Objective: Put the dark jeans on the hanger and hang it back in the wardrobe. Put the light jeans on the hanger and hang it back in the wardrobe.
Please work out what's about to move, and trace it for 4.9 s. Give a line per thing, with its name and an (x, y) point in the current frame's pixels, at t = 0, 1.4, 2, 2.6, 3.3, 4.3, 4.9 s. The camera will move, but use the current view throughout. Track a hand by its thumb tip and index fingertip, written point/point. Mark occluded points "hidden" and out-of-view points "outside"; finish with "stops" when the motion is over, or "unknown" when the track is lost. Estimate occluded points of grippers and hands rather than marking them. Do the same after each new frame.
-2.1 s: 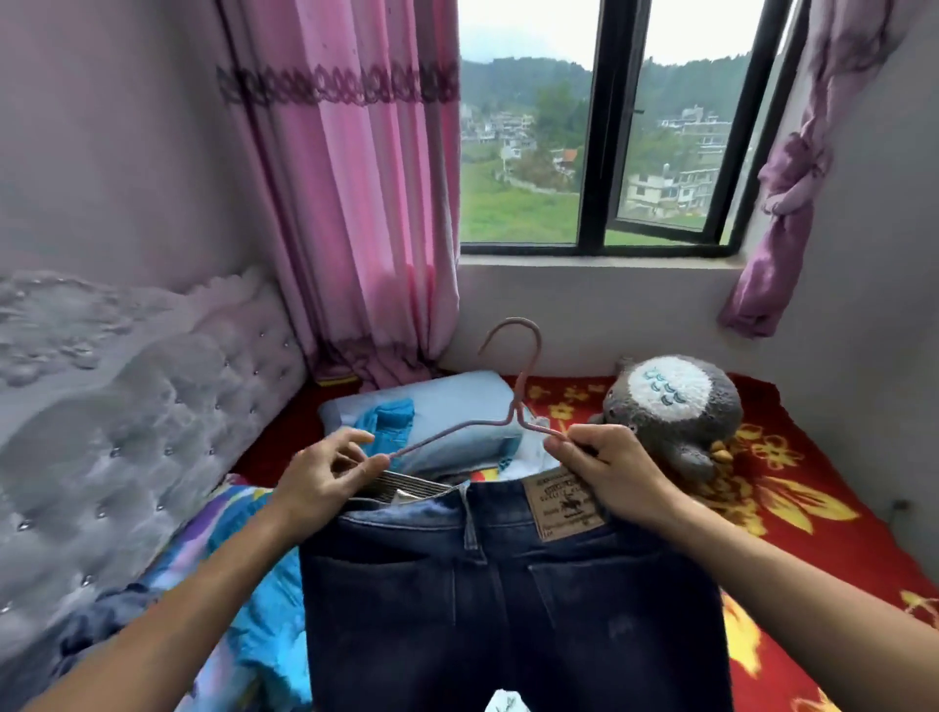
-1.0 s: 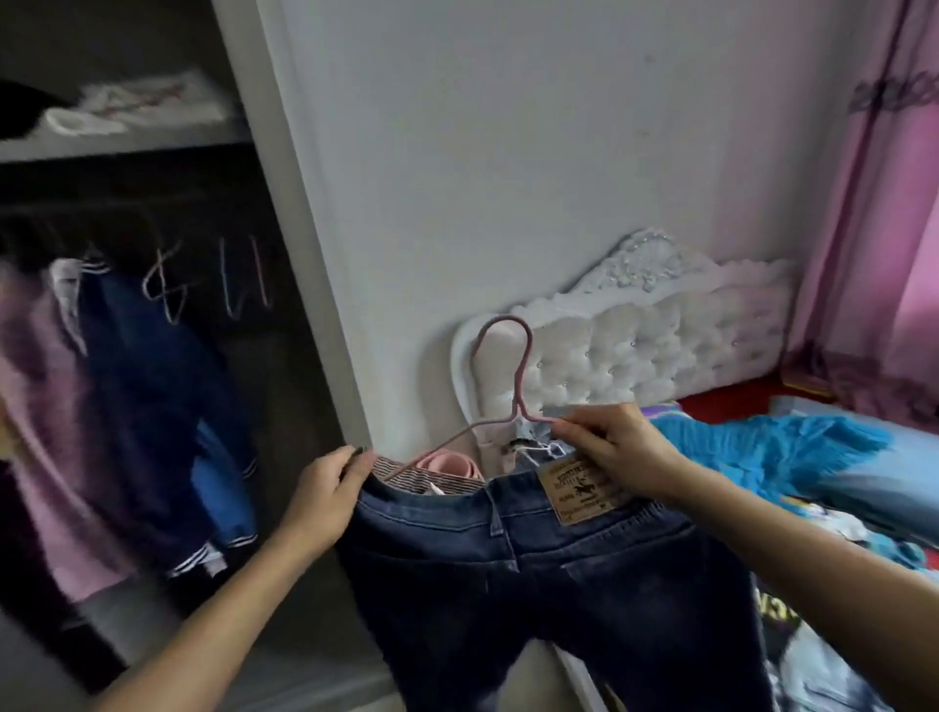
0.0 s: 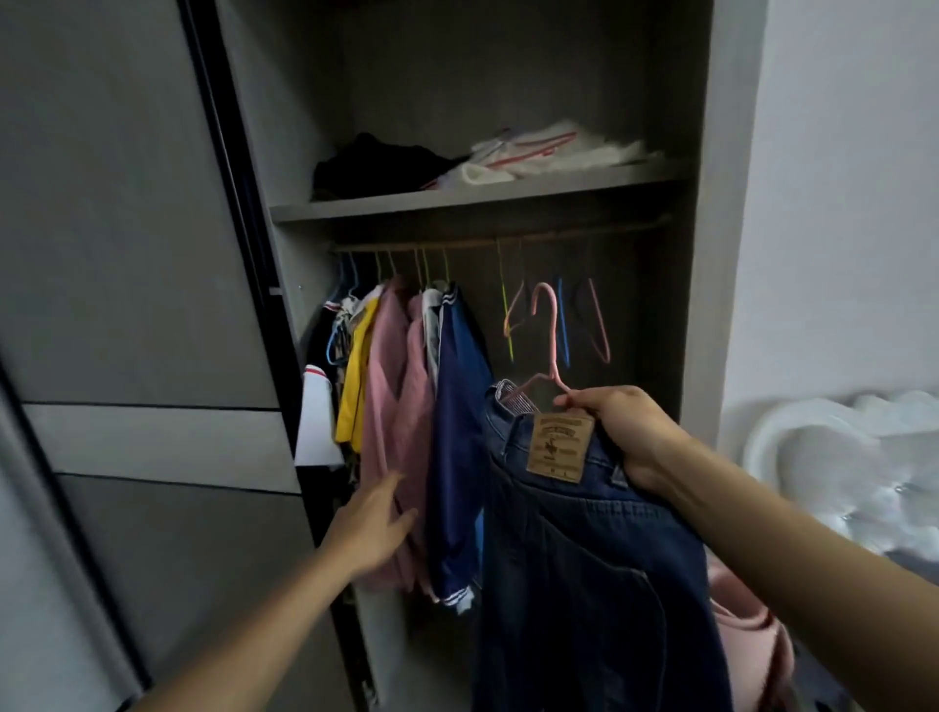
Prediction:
dark blue jeans: (587, 565) (458, 397) (458, 384) (440, 389) (450, 390) hidden hidden
dusty pink hanger: (553, 373) (478, 281) (482, 293) (482, 293) (482, 293) hidden hidden
lime green hanger: (506, 308) (506, 308) (503, 290) (522, 285) (608, 406) hidden hidden
left hand: (414, 507)/(405, 472) (400, 341)/(404, 329) (461, 347)/(469, 336) (434, 352)/(446, 344) (519, 433)/(522, 434) outside outside
right hand: (568, 399)/(552, 409) (465, 288)/(465, 291) (499, 312)/(510, 302) (522, 287)/(529, 297) (613, 395)/(628, 422) unknown

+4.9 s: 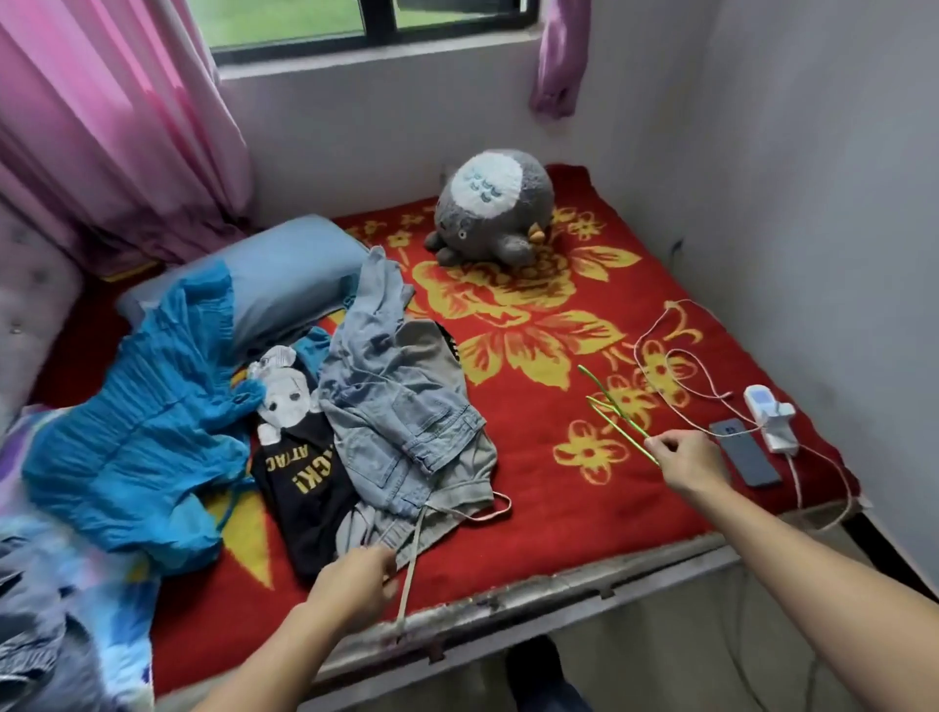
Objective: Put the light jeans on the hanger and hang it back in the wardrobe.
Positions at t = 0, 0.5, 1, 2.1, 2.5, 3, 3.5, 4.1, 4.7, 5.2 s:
lime green hanger: (624, 418) (583, 437) (593, 443) (593, 443) (593, 443) (593, 443) (593, 443) (593, 443) (581, 460) (547, 392)
light blue ripped jeans: (393, 389) (393, 389) (388, 405) (374, 419) (272, 511) (243, 575) (362, 496) (431, 482) (445, 481) (442, 469)
left hand: (398, 576)/(397, 571) (426, 503)/(427, 507) (429, 506)/(414, 482) (226, 552)/(258, 535) outside unknown
right hand: (646, 443)/(644, 457) (573, 435)/(575, 439) (478, 435)/(463, 421) (484, 434)/(497, 440) (428, 338)/(457, 364) unknown

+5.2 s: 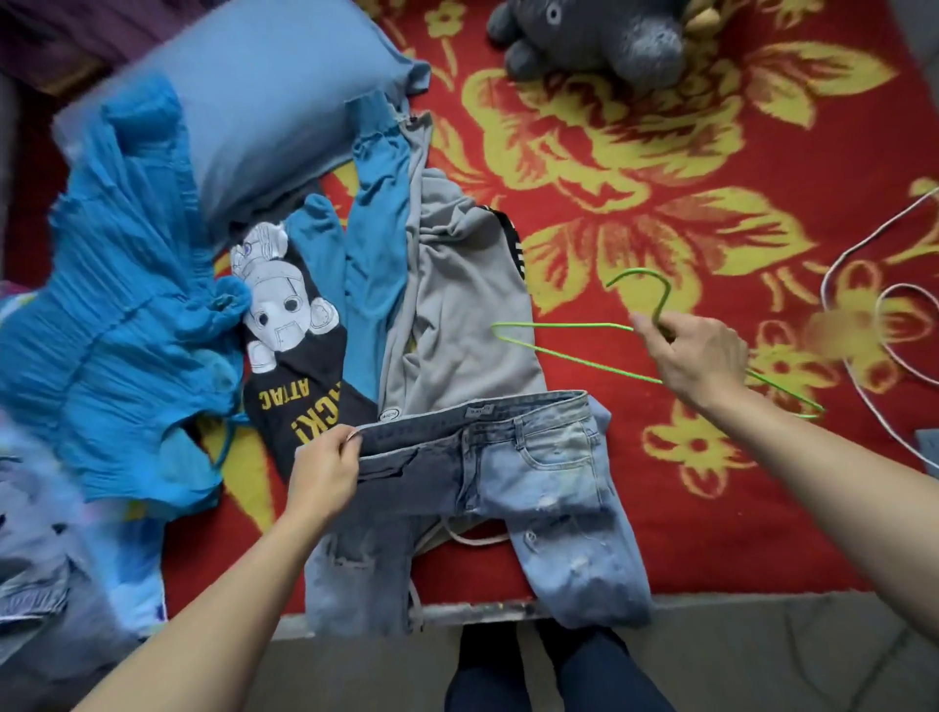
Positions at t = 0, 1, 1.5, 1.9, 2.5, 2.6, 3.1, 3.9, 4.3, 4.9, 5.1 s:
lime green hanger: (653, 345) (479, 450) (474, 486) (427, 427) (409, 420) (392, 408) (357, 323) (269, 320) (6, 295) hidden hidden
light blue ripped jeans: (477, 484) (467, 515) (459, 522) (456, 507) (445, 513) (439, 510) (424, 487) (389, 506) (314, 533) outside outside
left hand: (352, 436)/(360, 442) (383, 463)/(376, 491) (341, 490)/(335, 502) (301, 460)/(295, 475) (249, 465)/(251, 483) (191, 460)/(197, 484) (67, 441)/(78, 475) outside outside unknown
right hand: (635, 312)/(668, 343) (457, 450)/(453, 451) (531, 441)/(526, 440) (615, 426)/(589, 423) (505, 422)/(541, 422) (505, 407)/(558, 413) (502, 324)/(581, 351) (533, 272)/(553, 329) (129, 317)/(357, 313) unknown

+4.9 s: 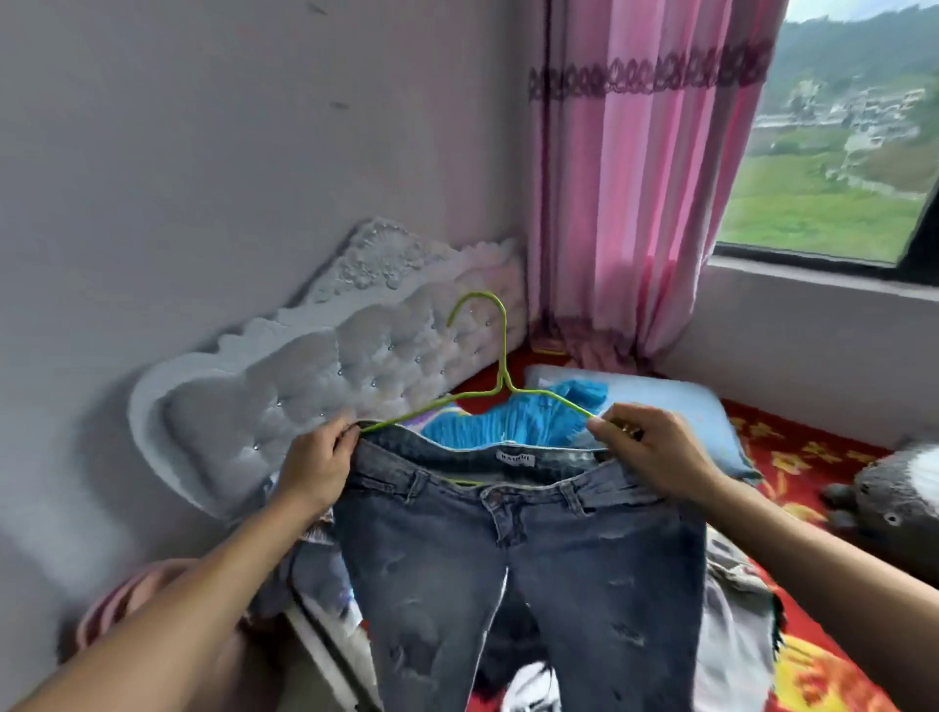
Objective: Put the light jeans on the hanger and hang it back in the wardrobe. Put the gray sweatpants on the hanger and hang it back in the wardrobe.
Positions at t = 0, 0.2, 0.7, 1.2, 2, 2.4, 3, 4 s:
lime green hanger: (503, 396) (373, 475) outside hidden hidden hidden hidden hidden
light blue ripped jeans: (514, 558) (457, 629) outside hidden hidden hidden outside outside
left hand: (353, 429)/(357, 429) (212, 566)/(211, 580) outside unknown
right hand: (589, 422)/(619, 448) (479, 466)/(529, 481) (28, 586)/(151, 611) outside unknown

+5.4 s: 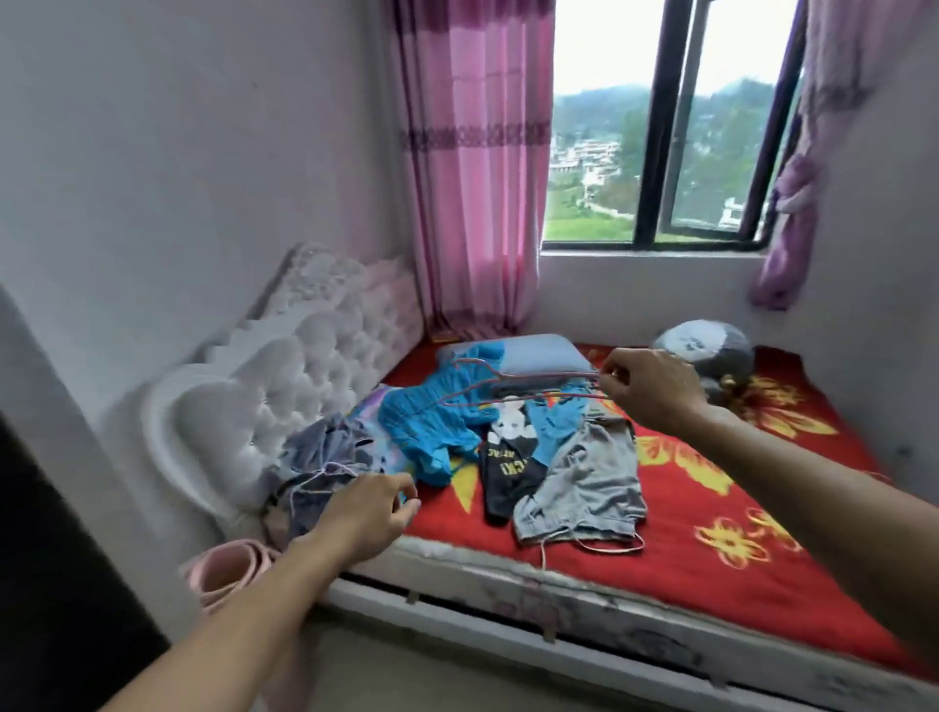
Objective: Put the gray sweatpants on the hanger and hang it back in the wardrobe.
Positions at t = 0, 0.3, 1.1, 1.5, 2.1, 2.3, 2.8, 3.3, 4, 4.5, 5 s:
light pink hanger: (565, 382) (686, 420) (713, 470) (703, 465) (697, 517) (697, 517) (697, 517) (697, 517) (697, 517) (697, 517) (690, 517)
gray sweatpants: (587, 482) (587, 482) (587, 482) (587, 482) (583, 488) (582, 488) (581, 471) (556, 421) (575, 376) (592, 465) (591, 526)
left hand: (422, 500)/(418, 502) (518, 463)/(513, 467) (570, 446)/(566, 449) (584, 460)/(582, 462) (544, 538)/(539, 517) (531, 531)/(535, 523) (520, 509)/(536, 493) (485, 376)/(493, 378) (519, 242)/(521, 248) (547, 379)/(549, 376) (560, 465)/(554, 468)
right hand: (599, 377)/(601, 376) (693, 398)/(698, 411) (720, 438)/(720, 451) (713, 437)/(710, 442) (609, 532)/(604, 517) (616, 533)/(614, 528) (639, 497)/(629, 498) (627, 385)/(614, 389) (686, 236)/(667, 234) (673, 404)/(664, 406) (668, 486)/(673, 490)

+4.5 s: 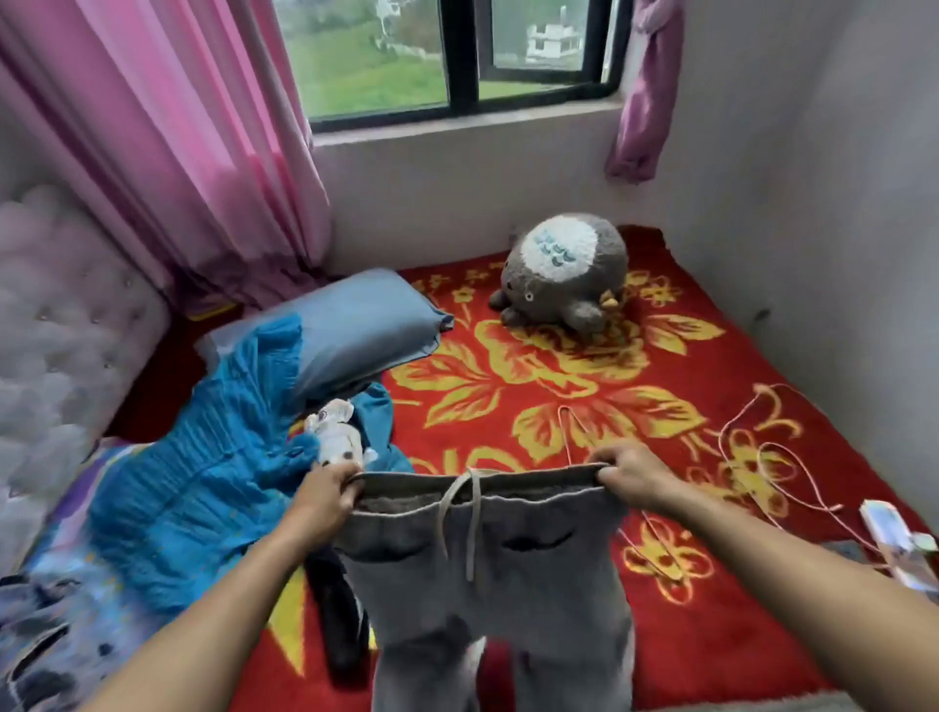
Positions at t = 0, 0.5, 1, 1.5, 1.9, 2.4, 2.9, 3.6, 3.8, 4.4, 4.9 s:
light pink hanger: (605, 492) (604, 495) (556, 473) (573, 540) (562, 535) (505, 556) (470, 564) (468, 581) (474, 608) (459, 560) (483, 578)
gray sweatpants: (484, 580) (499, 616) (496, 614) (498, 622) (495, 615) (490, 618) (482, 614) (485, 629) (488, 626) (492, 605) (491, 605)
left hand: (360, 487)/(357, 499) (432, 558)/(423, 579) (429, 540)/(430, 557) (432, 540)/(433, 556) (428, 552)/(427, 569) (429, 549)/(416, 579) (427, 536)/(421, 562) (441, 548)/(423, 572) (446, 566)/(427, 589) (440, 533)/(424, 557) (461, 560)/(442, 583)
right hand: (608, 477)/(593, 487) (588, 512)/(594, 511) (542, 453)/(541, 455) (512, 508)/(527, 515) (499, 507)/(515, 516) (558, 538)/(570, 549) (552, 493)/(547, 508) (581, 610)/(581, 612) (605, 566)/(605, 570) (606, 531)/(600, 532) (565, 513)/(552, 509)

